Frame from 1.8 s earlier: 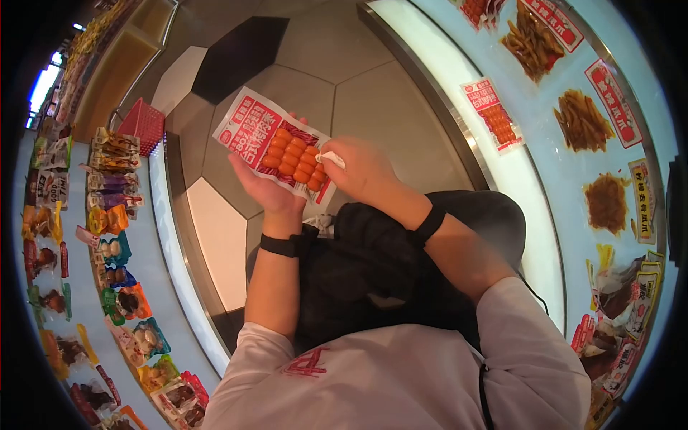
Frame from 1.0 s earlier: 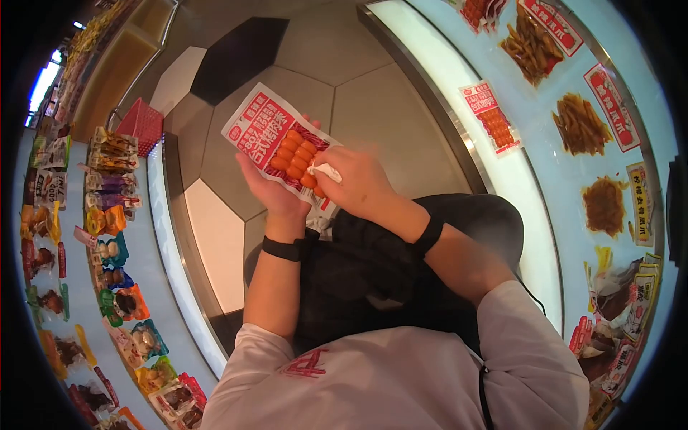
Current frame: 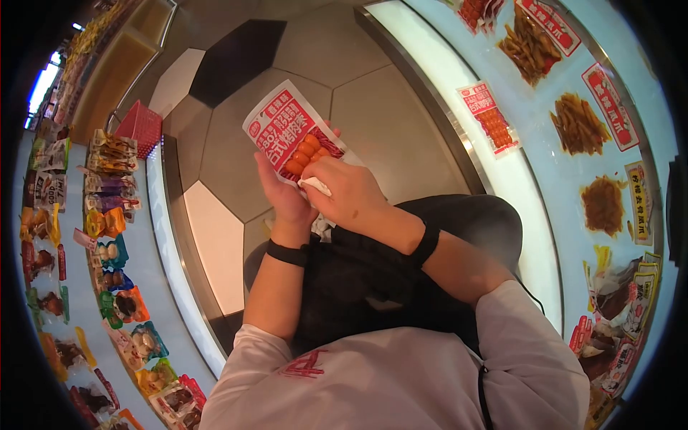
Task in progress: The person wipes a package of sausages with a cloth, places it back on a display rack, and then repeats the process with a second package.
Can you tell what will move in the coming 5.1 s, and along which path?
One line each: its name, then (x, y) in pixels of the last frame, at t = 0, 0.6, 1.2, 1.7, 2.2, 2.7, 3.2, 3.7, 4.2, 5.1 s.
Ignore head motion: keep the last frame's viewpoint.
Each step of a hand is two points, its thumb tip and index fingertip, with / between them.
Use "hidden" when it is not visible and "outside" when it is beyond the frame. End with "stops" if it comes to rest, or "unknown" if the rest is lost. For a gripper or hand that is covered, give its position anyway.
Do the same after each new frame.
crumpled white cloth: (315, 186) (317, 186) (339, 155) (314, 185) (335, 174) (348, 194) (443, 21) hidden hidden hidden
red and white sausage package: (300, 144) (311, 143) (326, 155) (315, 143) (273, 151) (264, 159) hidden hidden hidden hidden
left hand: (253, 152)/(303, 118) (262, 149)/(320, 119) (290, 146)/(338, 136) (269, 145)/(323, 121) (220, 151)/(256, 114) (212, 158)/(245, 121) (226, 147)/(272, 121) (223, 151)/(263, 124) (222, 150)/(261, 125) (231, 146)/(269, 124)
right hand: (311, 183)/(313, 171) (310, 189)/(310, 178) (330, 152)/(330, 144) (312, 188)/(312, 178) (322, 178)/(332, 175) (316, 173)/(314, 166) unknown

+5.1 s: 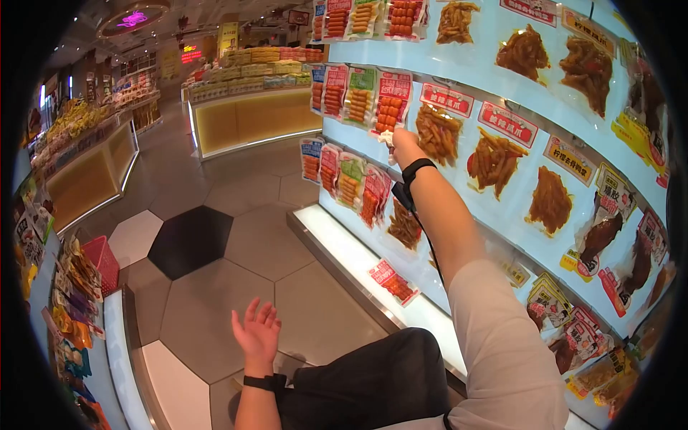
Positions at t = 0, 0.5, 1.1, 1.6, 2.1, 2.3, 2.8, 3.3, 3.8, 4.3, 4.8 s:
crumpled white cloth: (386, 139) (401, 214) (411, 289) (378, 295) (323, 301) (326, 294) (295, 313) (308, 302) (297, 309) (305, 310) (308, 305)
red and white sausage package: (393, 283) (385, 276) (391, 280) (303, 292) (273, 309) (279, 309) (289, 312) (293, 315) (283, 314) (293, 316) (291, 316)
left hand: (233, 309)/(257, 299) (240, 310)/(264, 302) (246, 308)/(269, 303) (281, 309)/(296, 310) (258, 309)/(281, 299) (262, 308)/(285, 299) (275, 314)/(295, 310) (275, 314)/(298, 307) (258, 314)/(288, 300) (273, 311)/(300, 307) (270, 313)/(298, 309)
right hand: (395, 129)/(391, 131) (389, 297)/(387, 285) (402, 305)/(402, 300) (331, 312)/(333, 309) (325, 282)/(316, 291) (332, 282)/(325, 277) (297, 319)/(292, 309) (307, 309)/(303, 300) (300, 320)/(295, 311) (307, 314)/(303, 306) (309, 314)/(304, 305)

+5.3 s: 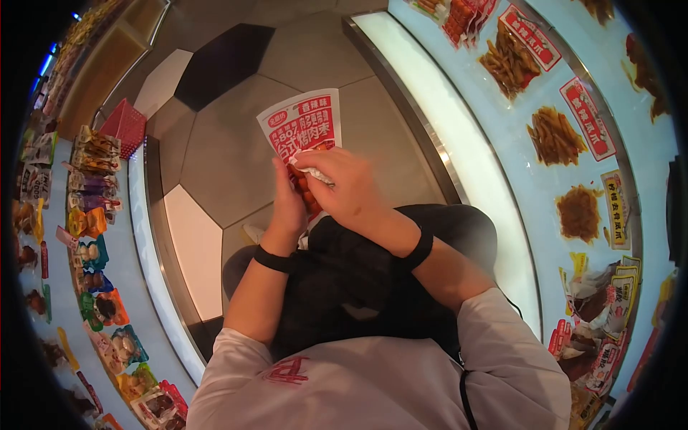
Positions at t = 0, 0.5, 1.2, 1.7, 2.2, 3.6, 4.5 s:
crumpled white cloth: (310, 170) (330, 145) (295, 172) (330, 145) (301, 165) (296, 169) (288, 171)
red and white sausage package: (306, 150) (303, 154) (301, 148) (305, 153) (307, 151) (283, 143) (270, 141)
left hand: (272, 156)/(318, 148) (262, 155)/(313, 140) (266, 157)/(307, 144) (266, 153)/(318, 143) (272, 153)/(317, 148) (246, 159)/(283, 135) (229, 164)/(274, 130)
right hand: (317, 171)/(307, 158) (332, 153)/(326, 141) (306, 186)/(295, 173) (334, 153)/(327, 140) (312, 177)/(301, 165) (307, 187)/(296, 175) (303, 187)/(291, 175)

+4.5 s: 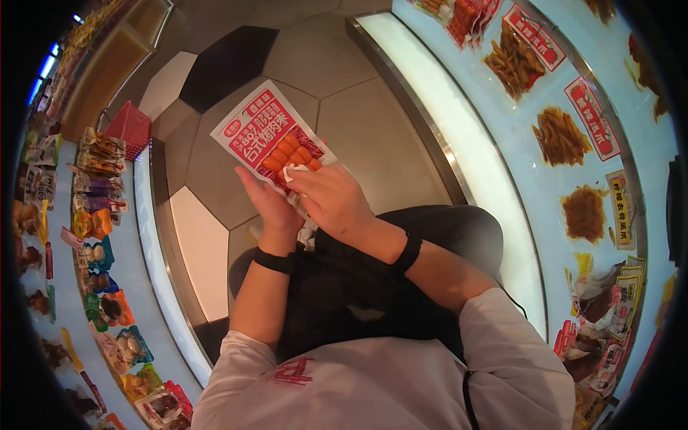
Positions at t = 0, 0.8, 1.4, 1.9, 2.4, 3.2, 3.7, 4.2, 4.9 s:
crumpled white cloth: (295, 173) (301, 167) (296, 178) (309, 160) (287, 195) (286, 194) (292, 186) (326, 150) (329, 207)
red and white sausage package: (276, 143) (271, 148) (272, 147) (259, 152) (259, 152) (262, 147) (278, 146) (288, 151) (254, 156)
left hand: (236, 165)/(280, 132) (235, 162)/(278, 130) (237, 161)/(277, 131) (222, 167)/(263, 130) (220, 166)/(260, 129) (232, 156)/(270, 131) (243, 151)/(291, 131) (263, 147)/(301, 136) (245, 147)/(275, 134)
right hand: (310, 189)/(297, 176) (313, 183)/(304, 169) (308, 194)/(298, 181) (314, 185)/(306, 171) (297, 215)/(285, 204) (298, 208)/(287, 200) (302, 209)/(291, 204) (328, 164)/(321, 153) (312, 179)/(310, 179)

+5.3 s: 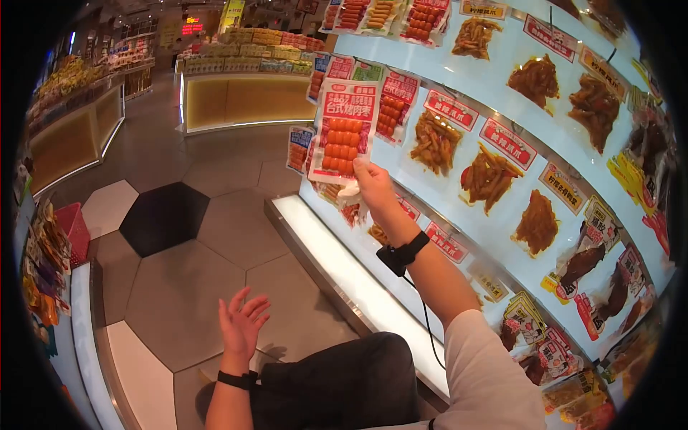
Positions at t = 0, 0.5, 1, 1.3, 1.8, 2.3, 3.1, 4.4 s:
crumpled white cloth: (349, 189) (372, 140) (366, 135) (366, 136) (377, 142) (374, 153) hidden (333, 212)
red and white sausage package: (344, 131) (374, 94) (371, 92) (373, 93) (388, 101) (391, 105) (392, 112) (392, 112)
red and white sausage package: (359, 195) (359, 195) (359, 195) (359, 195) (359, 195) (359, 195) (357, 193) (295, 213)
left hand: (220, 298)/(249, 288) (214, 299)/(242, 289) (215, 300)/(239, 290) (215, 300)/(237, 291) (217, 300)/(238, 292) (217, 300)/(239, 291) (217, 298)/(240, 292) (166, 357)/(185, 339)
right hand: (357, 159)/(343, 165) (378, 112)/(371, 122) (376, 111)/(369, 117) (378, 111)/(370, 118) (389, 118)/(381, 125) (381, 133)/(385, 144) (360, 186)/(374, 175) (338, 196)/(338, 193)

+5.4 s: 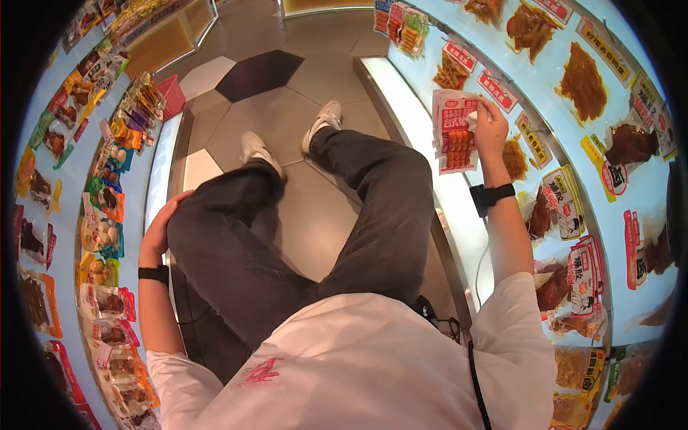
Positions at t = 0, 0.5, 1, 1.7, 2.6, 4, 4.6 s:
crumpled white cloth: (473, 118) (444, 80) hidden hidden (329, 87) (334, 101) (352, 83)
red and white sausage package: (456, 131) (426, 88) (429, 133) (422, 131) (315, 84) (328, 102) (331, 99)
left hand: (174, 201)/(191, 193) (219, 118)/(224, 123) (302, 131)/(303, 133) (321, 131)/(321, 137) (305, 81)/(320, 85) (325, 109)/(329, 104) (330, 103)/(334, 100)
right hand: (479, 104)/(479, 100) (440, 63)/(439, 63) (429, 104)/(430, 106) (415, 134)/(424, 134) (327, 89)/(329, 82) (340, 108)/(327, 94) (349, 84)/(346, 77)

